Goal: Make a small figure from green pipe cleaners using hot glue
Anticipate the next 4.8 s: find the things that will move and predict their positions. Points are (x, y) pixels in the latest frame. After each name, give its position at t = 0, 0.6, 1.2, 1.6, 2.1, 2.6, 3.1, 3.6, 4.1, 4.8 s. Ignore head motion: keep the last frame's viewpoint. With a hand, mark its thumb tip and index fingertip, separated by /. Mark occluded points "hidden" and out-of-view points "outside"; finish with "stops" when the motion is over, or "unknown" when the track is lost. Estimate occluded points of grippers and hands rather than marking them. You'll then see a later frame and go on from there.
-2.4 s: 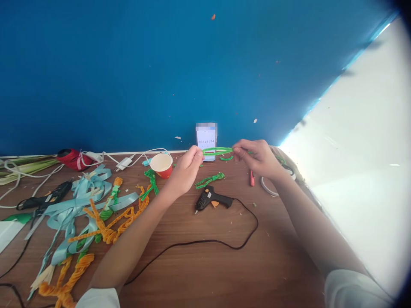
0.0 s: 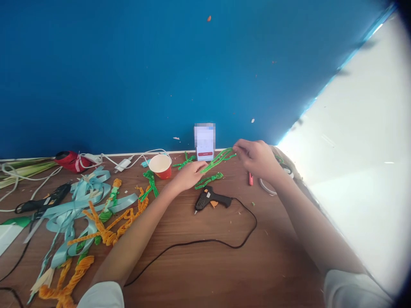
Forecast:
folded green pipe cleaner: (217, 160) (216, 156) (211, 159) (214, 152) (219, 164) (208, 159) (207, 153) (211, 157) (211, 161) (207, 162)
green pipe cleaner figure body: (209, 180) (204, 168) (214, 172) (213, 174) (222, 174) (215, 160) (212, 163) (216, 162) (211, 159) (207, 159)
left hand: (210, 165)/(210, 172) (206, 163)/(206, 168) (217, 168)/(217, 172) (218, 166)/(218, 170) (219, 172)/(221, 170) (212, 157)/(214, 162) (217, 162)/(216, 163) (220, 163)/(222, 168) (212, 158)/(208, 168) (205, 158)/(205, 166)
right hand: (236, 148)/(234, 154) (237, 148)/(236, 154) (232, 151)/(237, 163) (238, 148)/(239, 159) (239, 153)/(241, 165) (232, 158)/(240, 168) (230, 160)/(234, 171) (234, 165)/(240, 174) (233, 165)/(241, 174) (229, 166)/(237, 175)

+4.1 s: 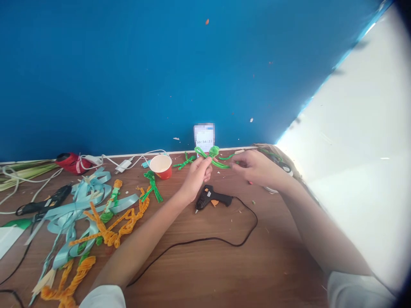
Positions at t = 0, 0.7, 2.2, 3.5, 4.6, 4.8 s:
right hand: (233, 165)/(241, 173) (229, 166)/(237, 174) (228, 164)/(237, 171) (227, 164)/(235, 170) (221, 165)/(214, 168) (216, 170)/(213, 174)

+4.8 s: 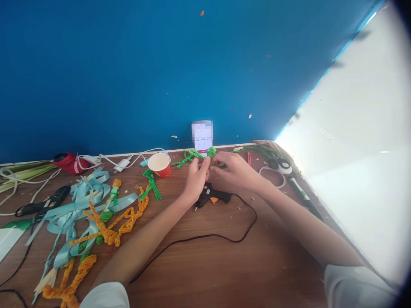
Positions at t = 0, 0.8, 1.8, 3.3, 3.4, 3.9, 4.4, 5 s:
left hand: (211, 156)/(207, 164) (214, 160)/(213, 160) (207, 156)/(206, 156) (211, 159)/(208, 165) (210, 159)/(207, 168) (209, 158)/(207, 157) stops
right hand: (214, 167)/(212, 171) (216, 169)/(218, 173) (213, 157)/(210, 169) (213, 170)/(216, 175) (213, 171)/(214, 175) (213, 163)/(210, 168) (212, 166)/(209, 165) (211, 162)/(210, 165)

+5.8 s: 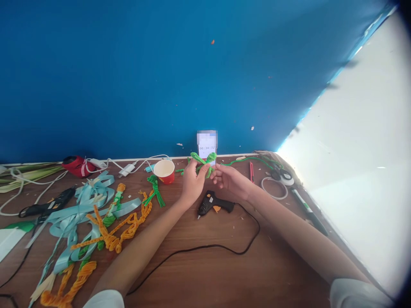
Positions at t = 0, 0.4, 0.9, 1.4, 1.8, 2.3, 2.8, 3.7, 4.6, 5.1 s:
left hand: (207, 163)/(205, 165) (213, 167)/(211, 168) (214, 165)/(208, 175) (211, 164)/(209, 167) (214, 166)/(213, 168) (215, 167)/(209, 177) (207, 162)/(205, 164) (213, 167)/(211, 166) (213, 166)/(211, 169) (214, 167)/(212, 169)
right hand: (215, 166)/(211, 171) (216, 169)/(214, 171) (217, 173)/(216, 176) (216, 165)/(213, 178) (216, 167)/(217, 174) (217, 180)/(215, 184) (218, 162)/(212, 177) (214, 169)/(213, 171) (222, 164)/(217, 176) (215, 171)/(214, 174)

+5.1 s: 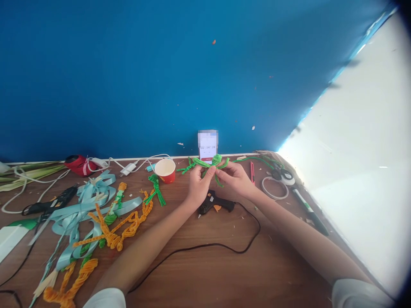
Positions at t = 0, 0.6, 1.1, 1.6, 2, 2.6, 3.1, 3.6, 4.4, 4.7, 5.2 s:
green pipe cleaner figure body: (216, 163) (207, 160) (214, 163) (215, 161) (214, 162) (216, 168) (210, 165) (215, 169) (219, 170) (218, 172) (218, 175)
left hand: (215, 166)/(213, 168) (209, 161)/(208, 165) (214, 165)/(212, 170) (214, 164)/(211, 168) (215, 165)/(213, 168) (216, 167)/(207, 175) (209, 162)/(204, 171) (214, 171)/(214, 169) (211, 172)/(210, 169) (209, 174)/(215, 170) (211, 176)/(216, 175)
right hand: (216, 170)/(215, 173) (218, 166)/(220, 177) (215, 169)/(217, 172) (216, 168)/(217, 169) (217, 169)/(218, 167) (218, 178)/(219, 183) (212, 177)/(216, 185) (214, 173)/(213, 170) (220, 167)/(220, 171) (220, 168)/(219, 172) (218, 173)/(219, 177)

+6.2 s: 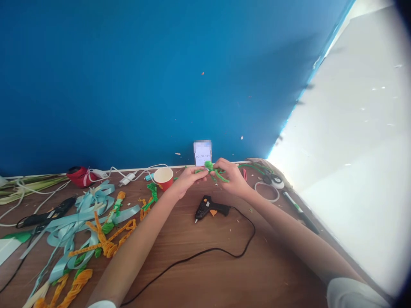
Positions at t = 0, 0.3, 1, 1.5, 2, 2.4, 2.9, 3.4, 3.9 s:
folded green pipe cleaner: (208, 169) (210, 168) (211, 174) (215, 166) (207, 173) (207, 173) (215, 172) (212, 175) (216, 171)

